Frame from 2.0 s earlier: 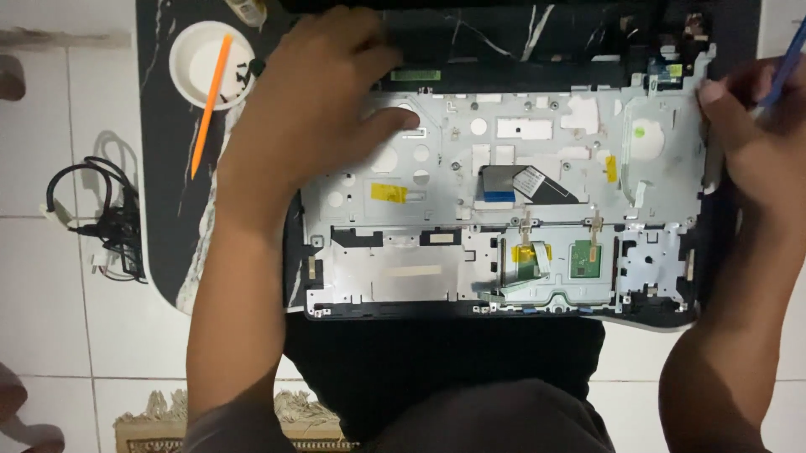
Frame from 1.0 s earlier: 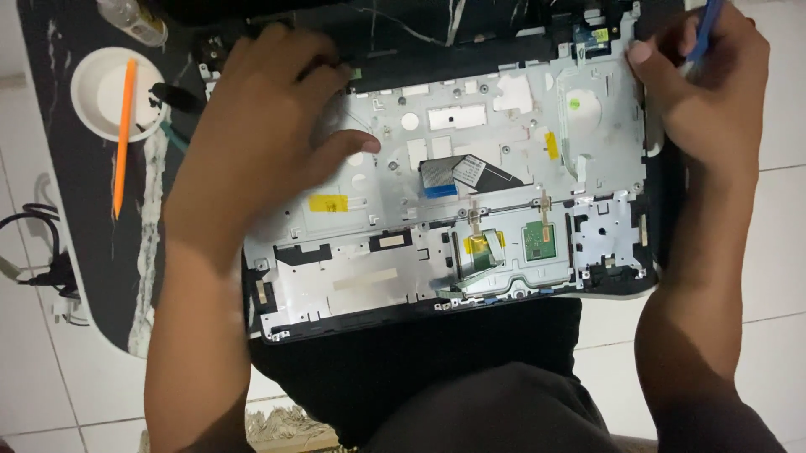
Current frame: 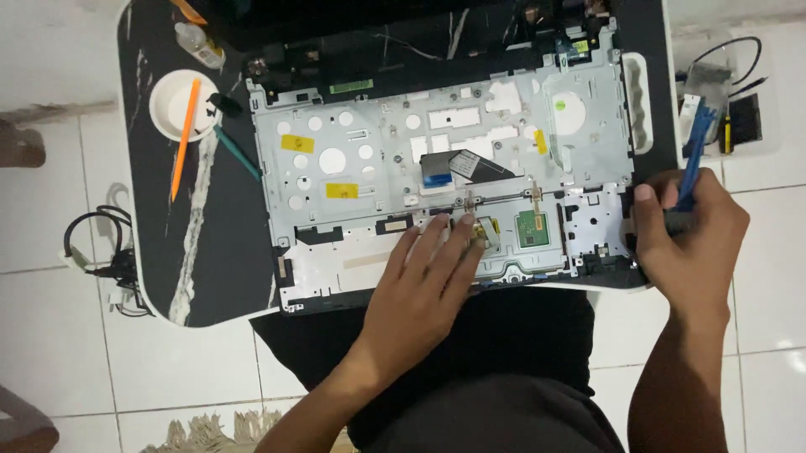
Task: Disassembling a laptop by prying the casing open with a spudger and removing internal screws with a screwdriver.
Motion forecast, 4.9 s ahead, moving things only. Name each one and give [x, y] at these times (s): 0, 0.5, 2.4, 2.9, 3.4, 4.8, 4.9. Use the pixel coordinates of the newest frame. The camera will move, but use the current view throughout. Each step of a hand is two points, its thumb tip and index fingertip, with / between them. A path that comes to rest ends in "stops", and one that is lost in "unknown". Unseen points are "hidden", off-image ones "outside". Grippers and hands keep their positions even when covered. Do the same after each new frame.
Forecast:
laptop top case with silver metal plate: [447, 180] [449, 178] outside outside outside [728, 132] [745, 124]
left hand: [475, 277]/[481, 242] [436, 285]/[445, 265] [638, 222]/[598, 184] [692, 177]/[659, 131] [597, 261]/[553, 189] [569, 259]/[530, 191] [568, 260]/[530, 190]
right hand: [647, 189]/[668, 208] [619, 236]/[663, 251] unknown

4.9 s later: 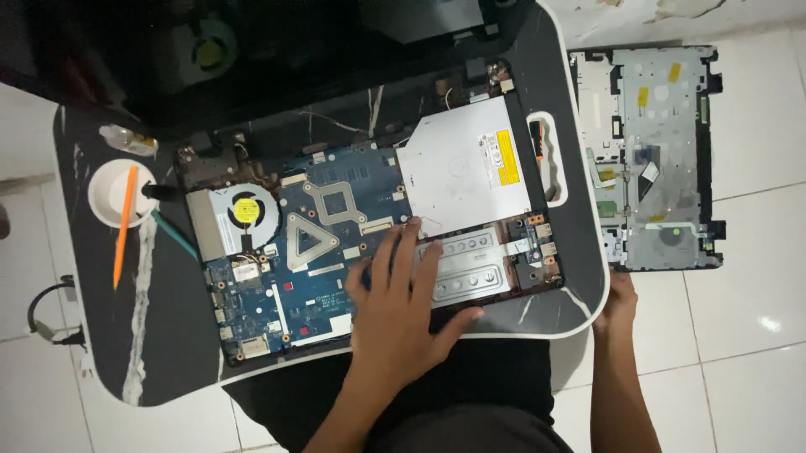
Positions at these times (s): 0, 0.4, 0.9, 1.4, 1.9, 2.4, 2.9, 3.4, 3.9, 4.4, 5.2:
silver optical drive with yellow label: [466, 166] [466, 166] [466, 166] [466, 166] [466, 166] [465, 162] [467, 162] [470, 162] [484, 156] [493, 152] [455, 170]
small blue brush: hidden [621, 305] [547, 209] [401, 166] [393, 144] [395, 140] [394, 138] [395, 131] [402, 129] [407, 127] [237, 202]
left hand: [476, 312]/[436, 248] [474, 304]/[439, 246] [528, 217]/[533, 173] [432, 200]/[402, 140] [429, 213]/[396, 107] [430, 211]/[397, 108] [420, 194]/[399, 115] [424, 191]/[394, 117] [443, 191]/[391, 110] [447, 193]/[385, 114] [263, 201]/[281, 207]
right hand: [601, 274]/[595, 278] [587, 317]/[585, 304] [554, 221]/[540, 234] [583, 138]/[563, 124] [544, 121]/[537, 113] [518, 140]/[530, 139] [534, 138]/[535, 132] [539, 129]/[535, 131] [561, 130]/[549, 130] [566, 141]/[570, 146] [536, 155]/[513, 149]

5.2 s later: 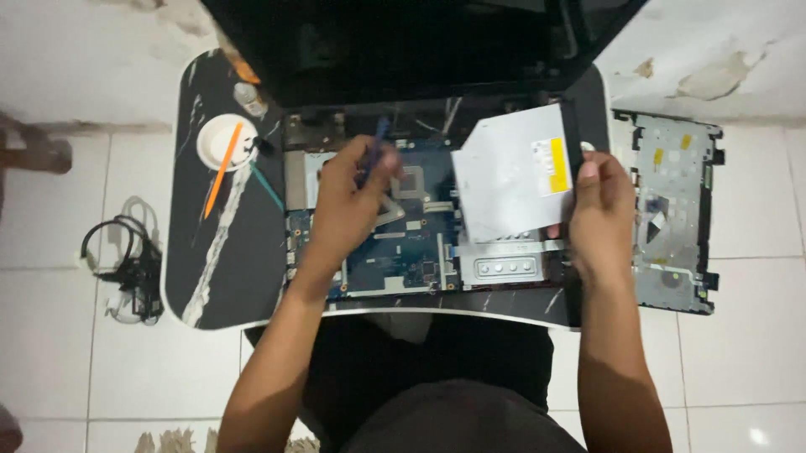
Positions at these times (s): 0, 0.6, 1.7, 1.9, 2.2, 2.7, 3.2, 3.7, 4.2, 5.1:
silver optical drive with yellow label: [516, 174] [464, 214] [600, 171] [605, 175] [642, 181] [639, 179] [631, 180] stops
small blue brush: [373, 151] [359, 230] [287, 238] [287, 235] [289, 236] [297, 236] [318, 261] [328, 286] [333, 327] [337, 332]
left hand: [395, 153]/[400, 163] [398, 230]/[395, 215] [290, 241]/[297, 239] [288, 242]/[290, 225] [292, 242]/[290, 231] [302, 240]/[306, 244] [345, 256]/[316, 262] [368, 300]/[321, 289] [347, 304]/[319, 313] [341, 298]/[317, 320]
right hand: [592, 165]/[571, 161] [454, 231]/[463, 218] [621, 180]/[626, 162] [629, 186]/[633, 175] [647, 212]/[660, 180] [635, 216]/[687, 194] [641, 208]/[681, 200] [636, 211]/[680, 205] [633, 218]/[669, 210] [641, 223]/[648, 213]

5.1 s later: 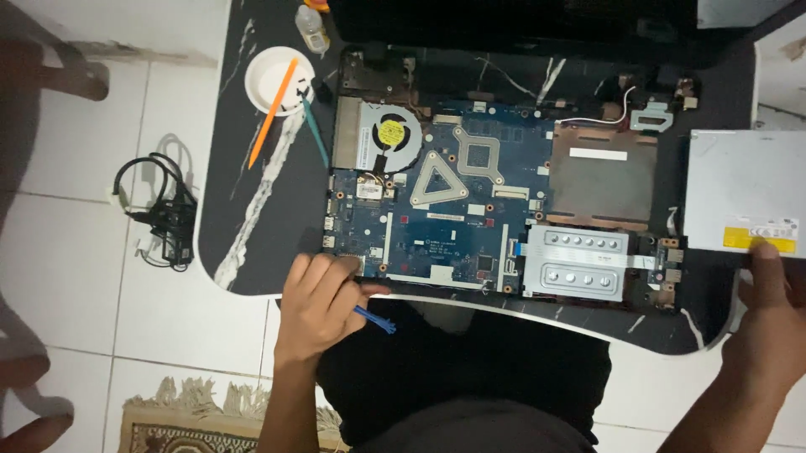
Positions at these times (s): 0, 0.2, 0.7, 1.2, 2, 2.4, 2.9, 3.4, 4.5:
silver optical drive with yellow label: [751, 198] [741, 198] [752, 202] [732, 190] [729, 181] [728, 174] stops
small blue brush: [371, 318] [372, 320] [365, 326] [356, 325] [349, 319] [347, 325] [531, 336] hidden [304, 183]
left hand: [382, 281]/[350, 301] [384, 280]/[351, 300] [377, 281]/[355, 301] [386, 284]/[354, 295] [383, 278]/[354, 291] [388, 323]/[351, 298] [513, 334]/[498, 342] [395, 280]/[407, 284] [309, 200]/[301, 184]
right hand: [763, 250]/[771, 238] [759, 251]/[762, 234] [768, 250]/[784, 237] [784, 242]/outside outside/[795, 242] outside [654, 340]/[637, 300] [561, 315]/[548, 303] [777, 267]/[778, 251]

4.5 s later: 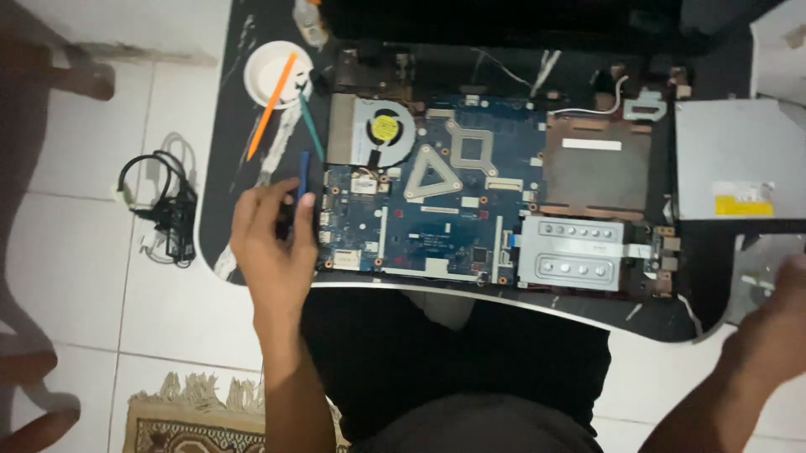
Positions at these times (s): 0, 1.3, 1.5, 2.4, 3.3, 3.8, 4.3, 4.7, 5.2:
left hand: [306, 199]/[298, 184] [357, 228]/[313, 159] [354, 216]/[313, 151] [164, 227]/[172, 206] [154, 243]/[159, 224] [233, 160]/[240, 148] [278, 181]/[287, 168] [225, 169]/[237, 157] [196, 212]/[206, 199]
right hand: [778, 257]/[779, 241] [735, 242]/[757, 217] [736, 240]/[747, 224] [735, 241]/[722, 235] [464, 252]/[468, 191] [489, 245]/[492, 188] [493, 246]/[498, 200] [505, 246]/[503, 206] [498, 255]/[493, 209]

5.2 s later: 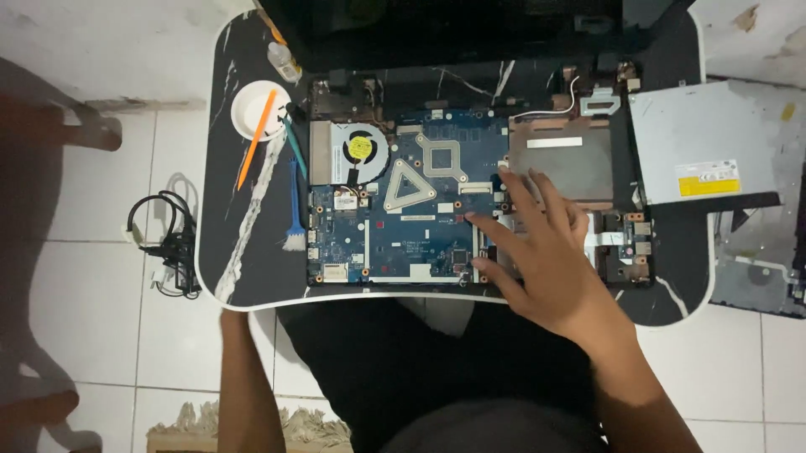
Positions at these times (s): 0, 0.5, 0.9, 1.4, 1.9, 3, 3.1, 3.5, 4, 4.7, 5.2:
orange and black screwdriver: hidden hidden hidden hidden hidden hidden hidden hidden [697, 385] [663, 79] [654, 95]
left hand: [203, 248]/[212, 235] [390, 232]/[356, 161] [447, 245]/[426, 171] [447, 240]/[430, 168] [449, 241]/[433, 170] [447, 242]/[431, 171] [445, 243]/[430, 172] [439, 246]/[417, 176] [434, 242]/[410, 175] [428, 240]/[404, 173] [424, 234]/[399, 170]
right hand: [478, 261]/[468, 218] [492, 272]/[484, 224] [711, 264]/[705, 247] [679, 265]/[691, 246] [652, 281]/[667, 268] [647, 298]/[668, 292] [642, 297]/[664, 292] [629, 303]/[649, 300] [706, 387]/[705, 378] [694, 51]/outside [691, 55]/[706, 0]

